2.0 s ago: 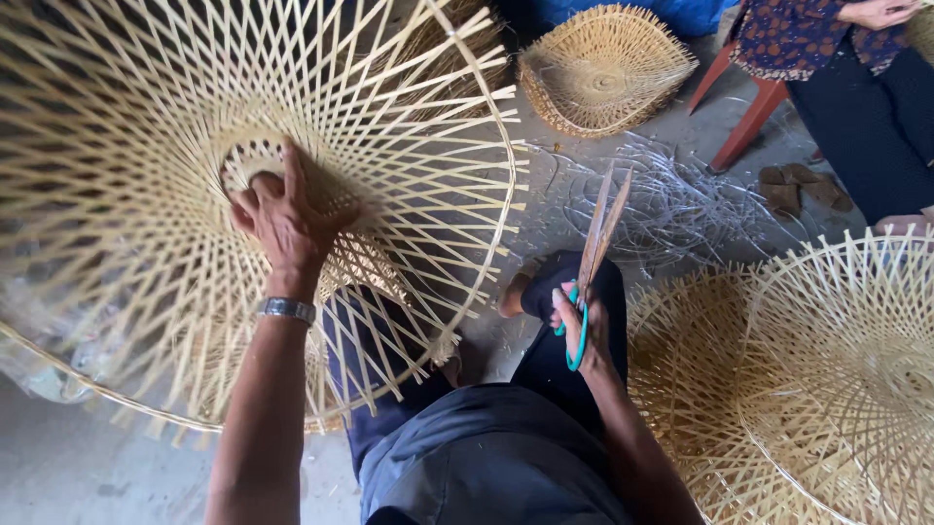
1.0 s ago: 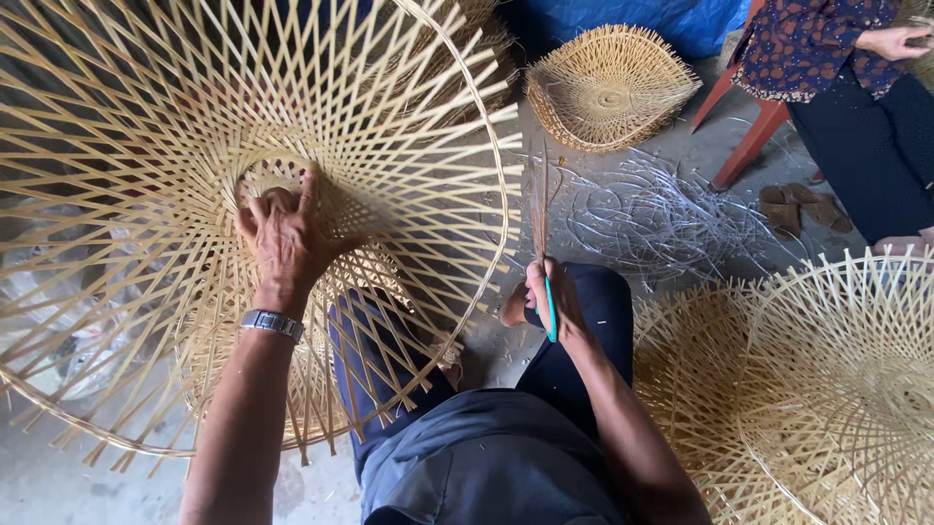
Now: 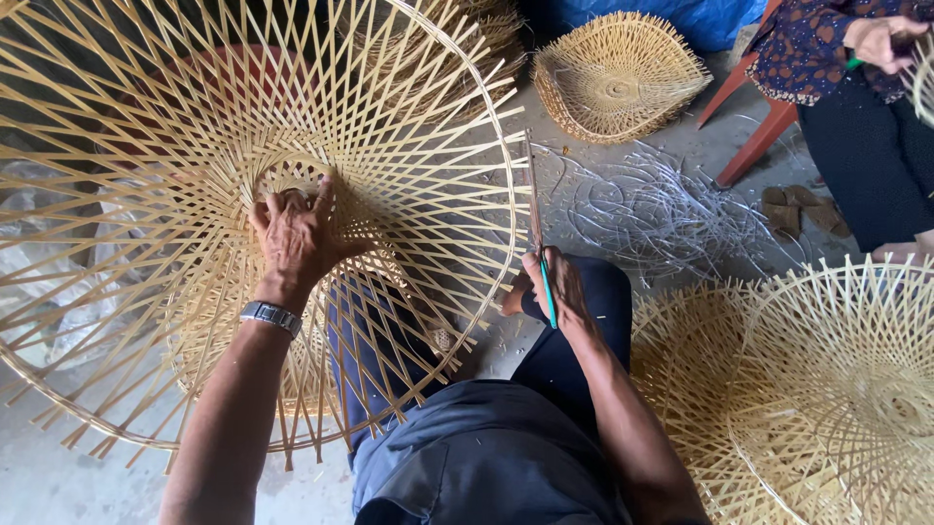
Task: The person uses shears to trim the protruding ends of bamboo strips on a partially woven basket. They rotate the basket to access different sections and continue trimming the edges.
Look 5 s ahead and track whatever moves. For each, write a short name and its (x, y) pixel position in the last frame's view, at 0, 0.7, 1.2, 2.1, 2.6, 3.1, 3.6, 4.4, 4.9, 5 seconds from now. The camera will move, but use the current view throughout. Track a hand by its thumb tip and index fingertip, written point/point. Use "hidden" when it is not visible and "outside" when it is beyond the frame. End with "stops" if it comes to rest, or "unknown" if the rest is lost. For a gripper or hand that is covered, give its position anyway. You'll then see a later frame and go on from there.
large round woven bamboo basket: (293, 193) (288, 193) (285, 195) (288, 206) (287, 209) (286, 211) (284, 208) (299, 193) (280, 174) (286, 185)
shears with teal handles: (539, 245) (544, 265) (539, 269) (539, 244) (539, 247) (538, 243) (548, 249) (591, 284) (555, 294) (545, 289)
left hand: (375, 256)/(333, 169) (372, 257)/(332, 169) (369, 251)/(325, 170) (371, 256)/(326, 179) (371, 258)/(324, 182) (373, 257)/(326, 182) (368, 260)/(324, 184) (393, 240)/(328, 164) (378, 228)/(317, 148) (379, 238)/(320, 161)
right hand: (525, 256)/(536, 263) (533, 274)/(533, 284) (527, 286)/(532, 283) (524, 263)/(540, 262) (521, 268)/(551, 270) (522, 262)/(544, 268) (532, 263)/(538, 270) (555, 299)/(556, 298) (535, 311)/(536, 311) (528, 309)/(532, 310)

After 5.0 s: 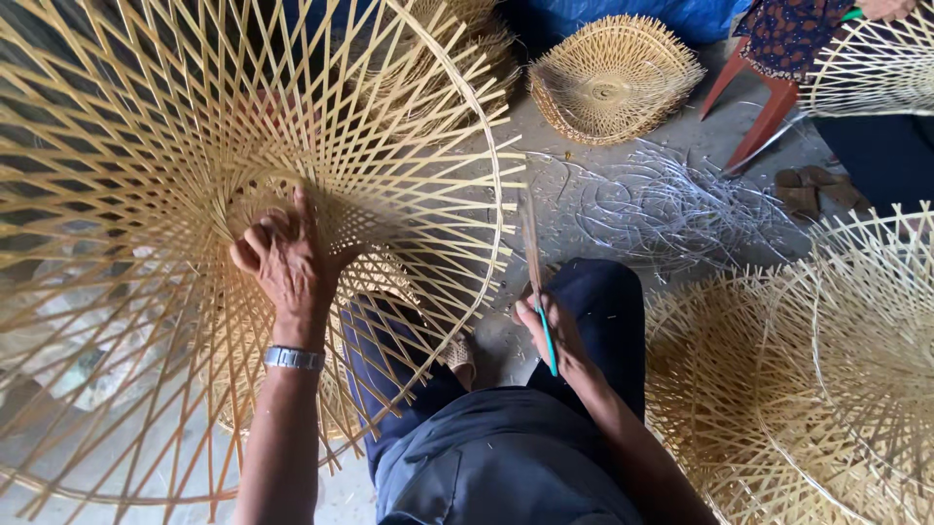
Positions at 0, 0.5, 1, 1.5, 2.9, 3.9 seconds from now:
shears with teal handles: (537, 287) (528, 267) (525, 266) (526, 265) (541, 227) (549, 223)
left hand: (366, 251)/(299, 182) (367, 261)/(305, 194) (367, 260)/(301, 193) (367, 264)/(302, 195) (372, 265)/(312, 195) (370, 268)/(314, 198)
right hand: (522, 308)/(527, 309) (511, 283)/(522, 290) (509, 281)/(519, 290) (510, 280)/(519, 289) (528, 246)/(541, 251) (536, 238)/(549, 255)

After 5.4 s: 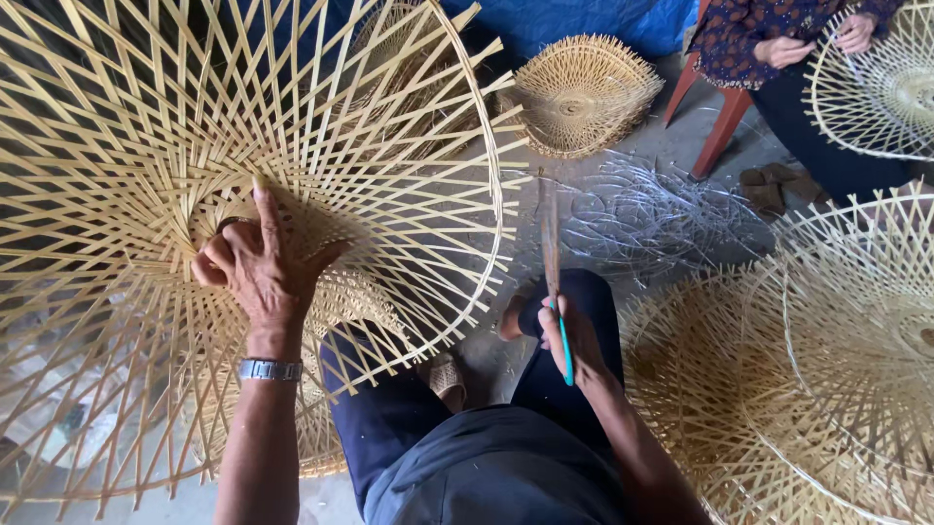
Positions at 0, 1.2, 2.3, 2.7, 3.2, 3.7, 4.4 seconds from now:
large round woven bamboo basket: (238, 227) (241, 233) (247, 230) (246, 231) (247, 232) (250, 236) (254, 238)
shears with teal handles: (555, 289) (521, 249) (538, 225) (537, 221) (532, 228) (541, 222) (540, 210)
left hand: (349, 253)/(262, 187) (354, 260)/(265, 192) (350, 271)/(278, 196) (352, 271)/(281, 195) (347, 278)/(280, 199) (344, 286)/(283, 204) (346, 290)/(290, 208)
right hand: (543, 308)/(545, 302) (507, 263)/(519, 269) (524, 239)/(533, 249) (523, 237)/(536, 251) (520, 246)/(539, 264) (527, 235)/(540, 250) (526, 227)/(547, 245)

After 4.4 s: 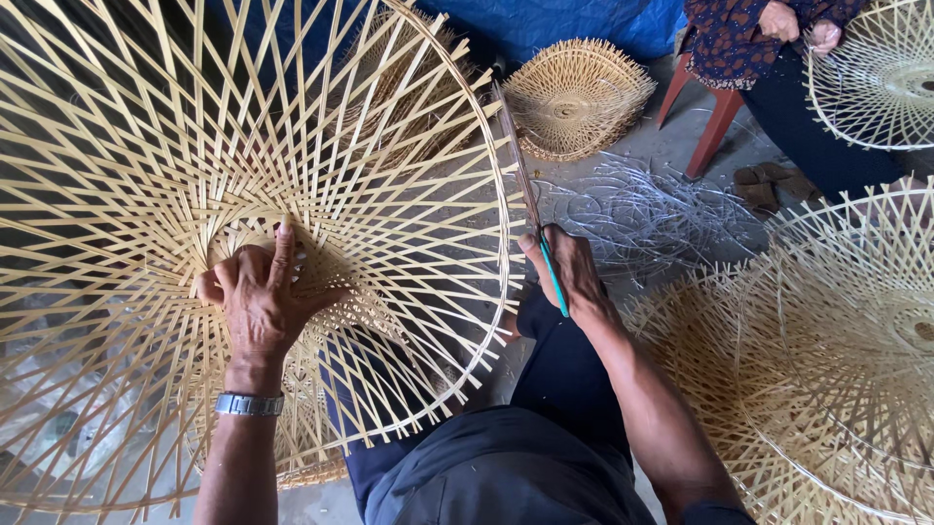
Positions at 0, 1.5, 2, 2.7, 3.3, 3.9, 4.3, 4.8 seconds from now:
large round woven bamboo basket: (252, 254) (263, 260) (264, 262) (273, 244) (274, 250) (277, 256) (297, 268) (284, 233)
shears with teal handles: (536, 220) (546, 220) (546, 231) (562, 218) (559, 215) (567, 216) (574, 235) (583, 261)
left hand: (345, 304)/(288, 224) (357, 313)/(301, 233) (354, 315)/(307, 235) (351, 308)/(324, 224) (355, 316)/(323, 231) (350, 320)/(325, 236) (369, 322)/(330, 244) (373, 283)/(320, 200)
right hand: (522, 237)/(543, 255) (533, 234)/(544, 241) (536, 240)/(542, 258) (551, 230)/(555, 237) (550, 227)/(554, 243) (554, 229)/(557, 248) (529, 269)/(533, 263) (572, 274)/(575, 272)

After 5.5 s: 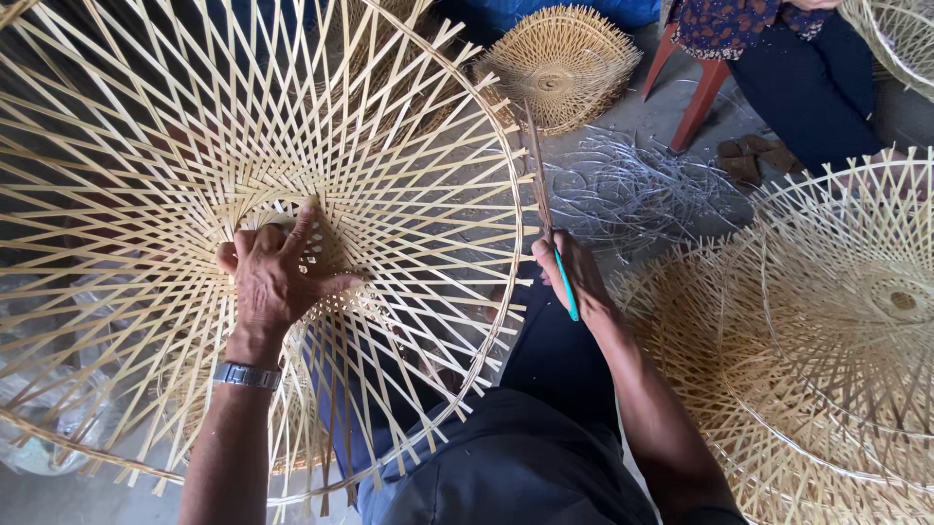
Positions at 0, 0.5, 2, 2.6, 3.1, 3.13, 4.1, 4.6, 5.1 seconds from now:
large round woven bamboo basket: (274, 236) (278, 240) (281, 256) (278, 254) (271, 254) (270, 254) (268, 258) stops
left hand: (363, 294)/(319, 205) (364, 296)/(321, 207) (353, 319)/(327, 228) (351, 321)/(325, 227) (346, 319)/(319, 228) (346, 319)/(318, 228) (345, 321)/(316, 230) (343, 329)/(320, 237) (344, 333)/(323, 241)

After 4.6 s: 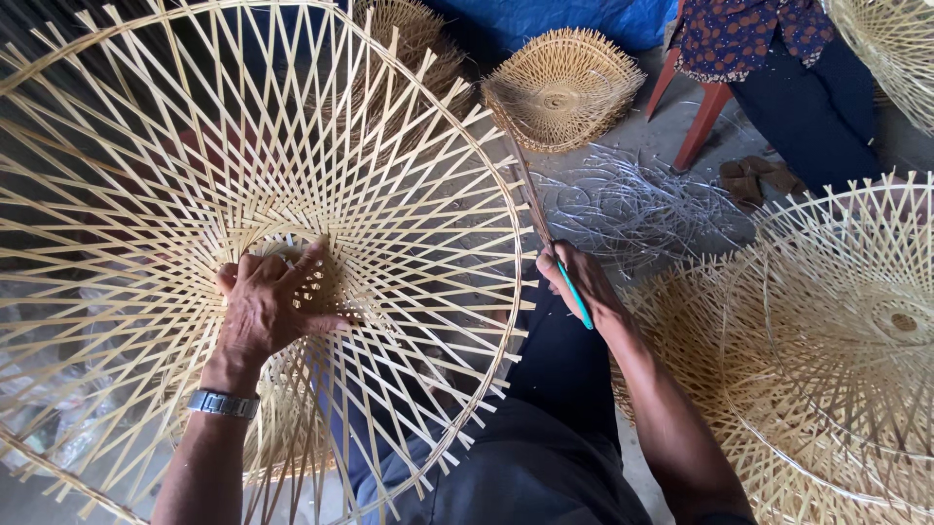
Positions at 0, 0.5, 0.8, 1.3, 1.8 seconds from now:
large round woven bamboo basket: (279, 267) (282, 270) (283, 273) (306, 278) (284, 234)
shears with teal handles: (546, 238) (548, 234) (556, 240) (560, 243) (555, 280)
left hand: (348, 337)/(327, 246) (349, 341)/(330, 251) (347, 340)/(328, 249) (379, 308)/(337, 245) (368, 278)/(321, 200)
right hand: (543, 256)/(546, 261) (541, 250)/(550, 265) (546, 251)/(553, 266) (518, 285)/(521, 273) (547, 293)/(550, 292)

